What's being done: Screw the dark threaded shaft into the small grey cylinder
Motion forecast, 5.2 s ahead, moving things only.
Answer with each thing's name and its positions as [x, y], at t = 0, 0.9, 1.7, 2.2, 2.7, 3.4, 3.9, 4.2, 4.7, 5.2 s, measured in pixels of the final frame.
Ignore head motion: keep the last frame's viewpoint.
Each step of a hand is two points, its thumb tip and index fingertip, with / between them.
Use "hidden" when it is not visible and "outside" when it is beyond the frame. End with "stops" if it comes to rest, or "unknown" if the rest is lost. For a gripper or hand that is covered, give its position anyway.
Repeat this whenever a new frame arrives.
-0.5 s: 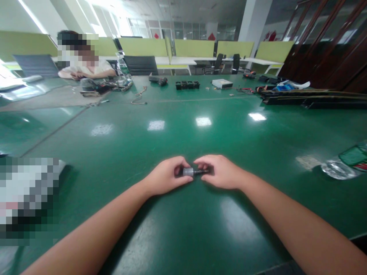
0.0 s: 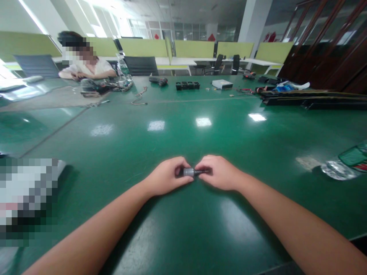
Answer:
right hand: [201, 176]/[196, 174] [202, 177]/[199, 175] [205, 175]/[202, 174] [207, 175]/[204, 174] [209, 175]/[206, 174] [216, 173]/[212, 172] [206, 178]/[196, 167] [203, 176]/[197, 171] [199, 176]/[195, 174] [201, 176]/[197, 175]

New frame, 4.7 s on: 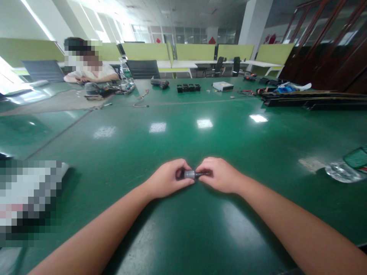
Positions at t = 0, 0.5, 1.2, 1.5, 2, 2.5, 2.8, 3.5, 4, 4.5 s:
right hand: [201, 178]/[196, 176] [202, 178]/[198, 177] [204, 178]/[200, 177] [203, 179]/[201, 177] [205, 178]/[202, 176] [207, 177]/[204, 176] [208, 177]/[205, 176] [211, 177]/[208, 175] [212, 176]/[209, 175] [215, 175]/[213, 174]

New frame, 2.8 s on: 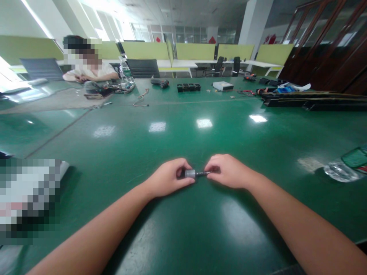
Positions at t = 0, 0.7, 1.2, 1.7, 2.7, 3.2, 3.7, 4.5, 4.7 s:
right hand: [208, 176]/[206, 175] [211, 176]/[208, 174] [212, 175]/[209, 174] [216, 174]/[213, 173] [204, 178]/[198, 172] [201, 177]/[197, 175] [203, 177]/[198, 175] stops

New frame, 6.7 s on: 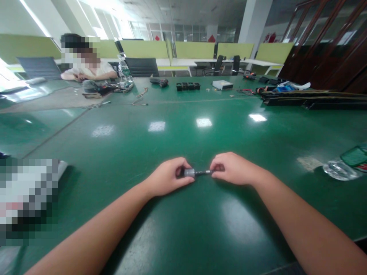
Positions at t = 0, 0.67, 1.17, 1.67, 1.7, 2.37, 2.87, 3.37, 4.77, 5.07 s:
right hand: [214, 175]/[212, 173] [206, 176]/[201, 171] [206, 178]/[198, 170] [201, 178]/[197, 174] [201, 178]/[197, 174] [204, 176]/[198, 175] [203, 178]/[199, 175] [202, 177]/[199, 175] [212, 175]/[210, 173] [215, 173]/[213, 171]

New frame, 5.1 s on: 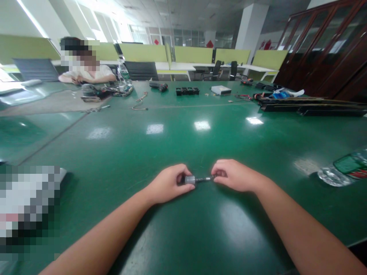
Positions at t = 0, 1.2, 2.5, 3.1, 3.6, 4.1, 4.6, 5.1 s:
right hand: [216, 180]/[214, 178] [202, 185]/[198, 179] [203, 183]/[198, 181] [205, 183]/[200, 181] [206, 183]/[202, 181] [208, 182]/[205, 182] [209, 182]/[206, 182] [211, 182]/[208, 181]

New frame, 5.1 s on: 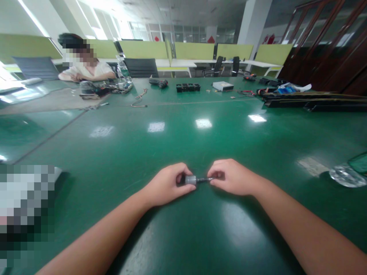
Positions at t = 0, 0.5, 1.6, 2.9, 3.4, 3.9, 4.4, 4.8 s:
right hand: [213, 183]/[210, 181] [216, 181]/[212, 180] [205, 183]/[200, 178] [205, 184]/[200, 182] [206, 184]/[202, 182] [207, 183]/[204, 182] [208, 183]/[206, 182] [209, 182]/[207, 181]

